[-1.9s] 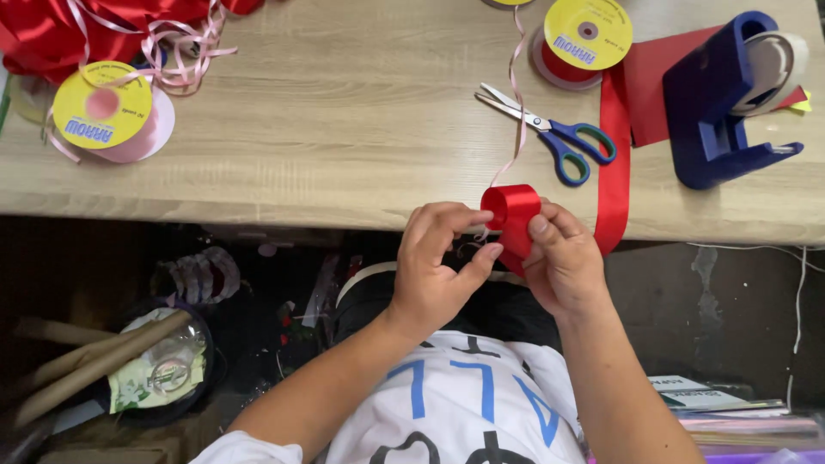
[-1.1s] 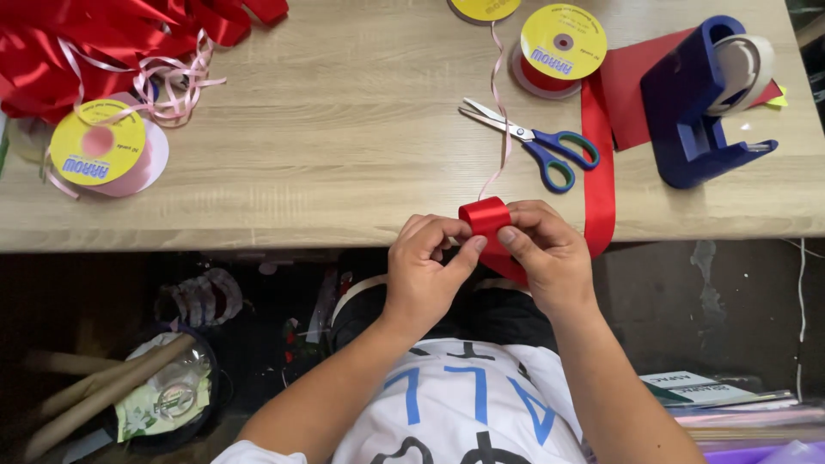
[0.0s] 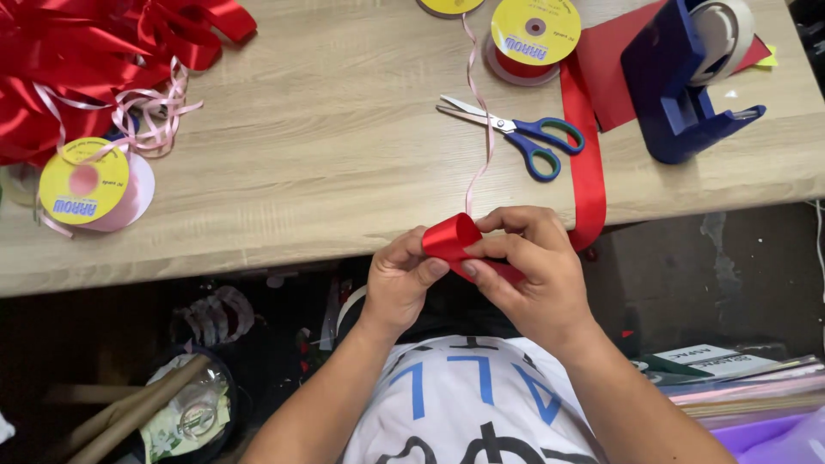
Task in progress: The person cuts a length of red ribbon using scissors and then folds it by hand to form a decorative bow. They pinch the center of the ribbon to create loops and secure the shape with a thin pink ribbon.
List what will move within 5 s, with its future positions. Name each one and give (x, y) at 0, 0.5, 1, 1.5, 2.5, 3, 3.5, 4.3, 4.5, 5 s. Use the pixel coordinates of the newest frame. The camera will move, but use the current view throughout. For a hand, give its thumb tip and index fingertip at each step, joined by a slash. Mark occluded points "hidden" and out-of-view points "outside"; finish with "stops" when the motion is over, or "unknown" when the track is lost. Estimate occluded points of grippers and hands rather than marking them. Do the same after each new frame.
wide red satin ribbon: (452, 241) (457, 239) (465, 233) (468, 232) (472, 230) (470, 227) (470, 229) (467, 235) (468, 235) (477, 236)
left hand: (451, 259)/(442, 261) (461, 263)/(450, 256) (465, 249)/(455, 249) (469, 248)/(459, 248) (478, 240)/(463, 246) (473, 241)/(461, 241) (478, 245)/(462, 247) (483, 252)/(468, 257) (482, 255)/(466, 260) (475, 253)/(463, 249)
right hand: (469, 261)/(470, 249) (473, 253)/(479, 244) (484, 250)/(490, 239) (485, 247)/(492, 239) (491, 245)/(499, 238) (485, 246)/(496, 242) (484, 247)/(495, 242) (484, 240)/(494, 234) (485, 239)/(493, 237) (475, 250)/(495, 253)

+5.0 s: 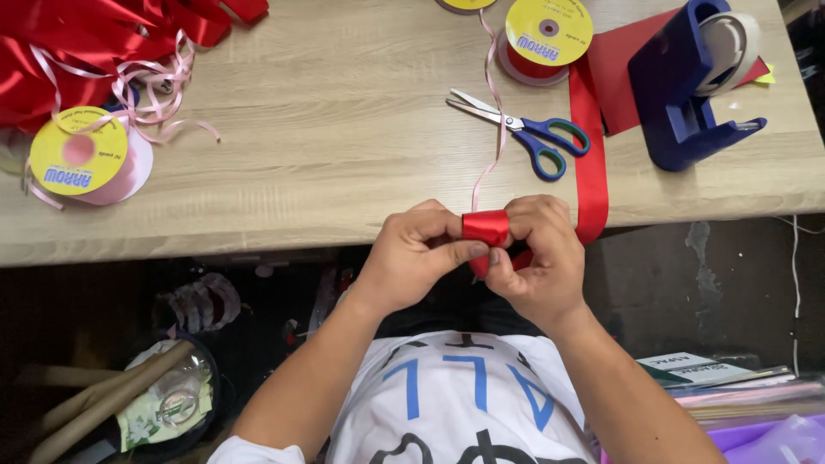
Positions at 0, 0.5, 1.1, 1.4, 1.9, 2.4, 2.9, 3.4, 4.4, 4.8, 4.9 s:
right hand: (485, 242)/(503, 247) (494, 237)/(508, 242) (496, 242)/(510, 247) (493, 241)/(506, 243) (496, 236)/(512, 242) (502, 239)/(515, 246) (496, 238)/(511, 245) (494, 240)/(511, 245) (492, 251)/(499, 252) stops

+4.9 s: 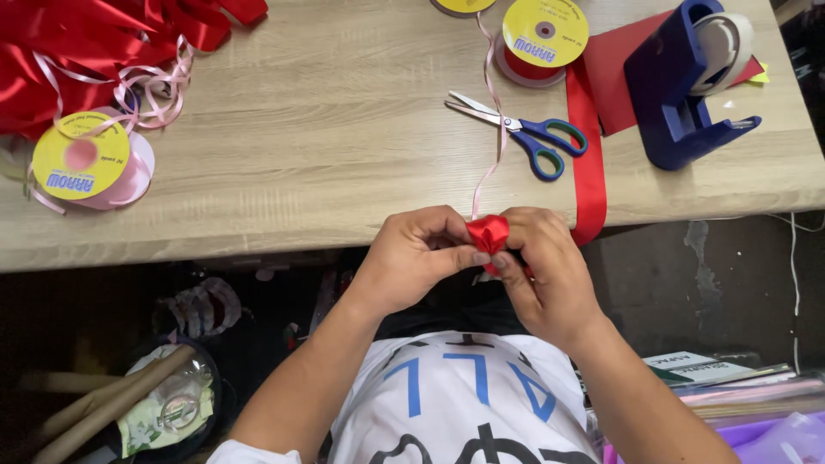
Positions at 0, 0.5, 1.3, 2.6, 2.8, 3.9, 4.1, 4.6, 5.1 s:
wide red satin ribbon: (489, 236) (487, 211) (482, 215) (477, 206) (475, 207) (478, 237) (492, 243) stops
left hand: (486, 258)/(477, 244) (484, 226)/(474, 221) (475, 230)/(473, 233) (479, 221)/(473, 217) (474, 221)/(464, 223) (464, 232)/(464, 231) (481, 241)/(483, 242) (474, 238)/(476, 237) (471, 237)/(471, 241)
right hand: (495, 251)/(496, 247) (484, 262)/(492, 221) (478, 235)/(489, 227) (501, 247)/(487, 224) (507, 245)/(492, 221) (537, 269)/(520, 260) (506, 248)/(508, 228) (498, 235)/(509, 234) (492, 244)/(499, 240)

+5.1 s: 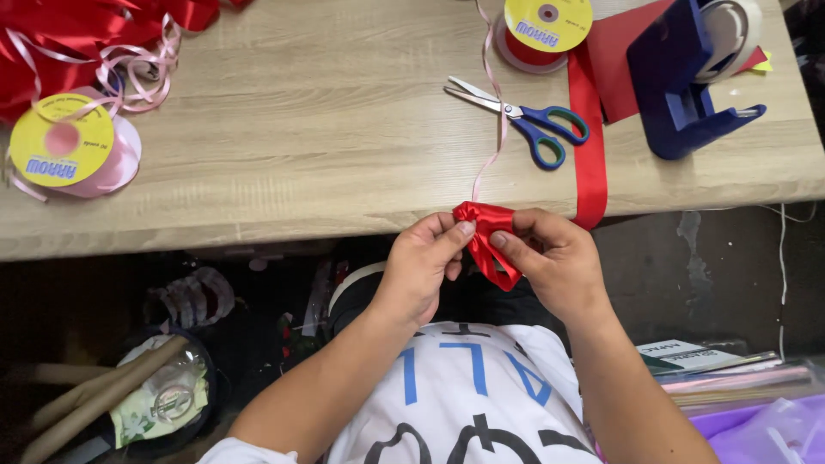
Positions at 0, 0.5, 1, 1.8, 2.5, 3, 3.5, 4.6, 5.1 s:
wide red satin ribbon: (486, 235) (489, 236) (498, 233) (501, 229) (501, 234) (502, 231) (502, 226) (510, 226) (504, 230)
left hand: (471, 226)/(471, 230) (477, 227)/(476, 233) (488, 229)/(487, 233) (487, 230)/(486, 234) (491, 232)/(490, 237) (492, 240)/(484, 240) (493, 234)/(487, 240) (497, 233)/(491, 242) (497, 234)/(494, 239)
right hand: (493, 233)/(500, 229) (492, 242)/(503, 238) (491, 230)/(496, 227) (496, 230)/(503, 227) (503, 236)/(509, 234) (501, 239)/(513, 232) (504, 235)/(511, 231) (510, 242)/(522, 238) (498, 244)/(513, 239)

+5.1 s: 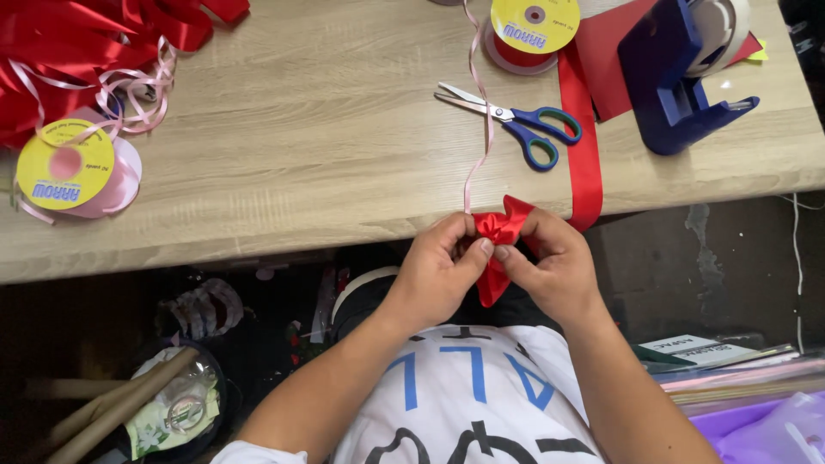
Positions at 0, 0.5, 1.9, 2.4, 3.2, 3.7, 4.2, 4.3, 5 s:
left hand: (490, 238)/(487, 243) (487, 234)/(483, 243) (489, 254)/(481, 245) (490, 246)/(491, 236) (482, 243)/(475, 241) (488, 242)/(476, 240) (483, 230)/(487, 227) (482, 231)/(487, 228) (474, 231)/(479, 231)
right hand: (492, 248)/(508, 242) (497, 243)/(509, 241) (495, 255)/(515, 245) (492, 250)/(510, 246) (501, 254)/(493, 243) (510, 261)/(495, 242) (503, 258)/(506, 230) (497, 259)/(505, 232) (508, 287)/(509, 227)

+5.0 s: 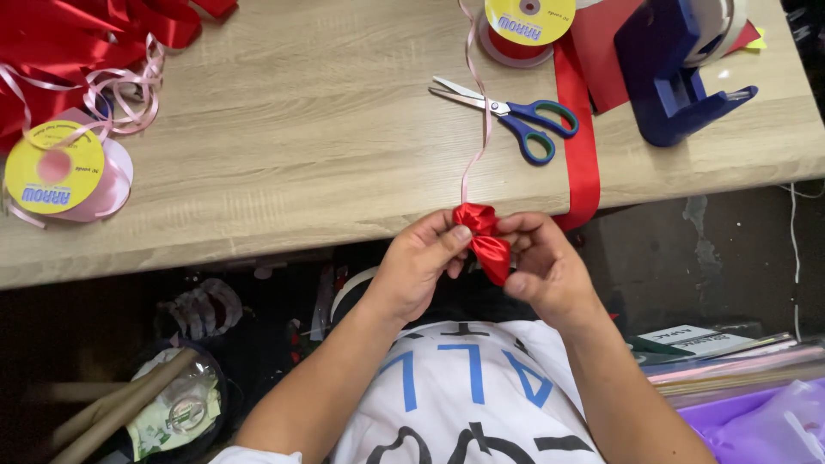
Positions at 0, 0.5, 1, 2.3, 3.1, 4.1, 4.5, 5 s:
wide red satin ribbon: (482, 236) (480, 229) (479, 233) (468, 236) (456, 255) (463, 217) (461, 208) (455, 206)
left hand: (470, 228)/(476, 227) (462, 218)/(468, 219) (474, 229)/(477, 228) (471, 253)/(458, 248) (441, 261)/(446, 250) (441, 220)/(447, 221) (458, 225)/(455, 230) (452, 218)/(450, 222)
right hand: (505, 283)/(506, 222) (476, 274)/(508, 206) (486, 247)/(497, 202) (490, 267)/(474, 251) (484, 269)/(484, 265) (487, 195)/(502, 188) (469, 205)/(481, 207) (465, 220)/(469, 212)

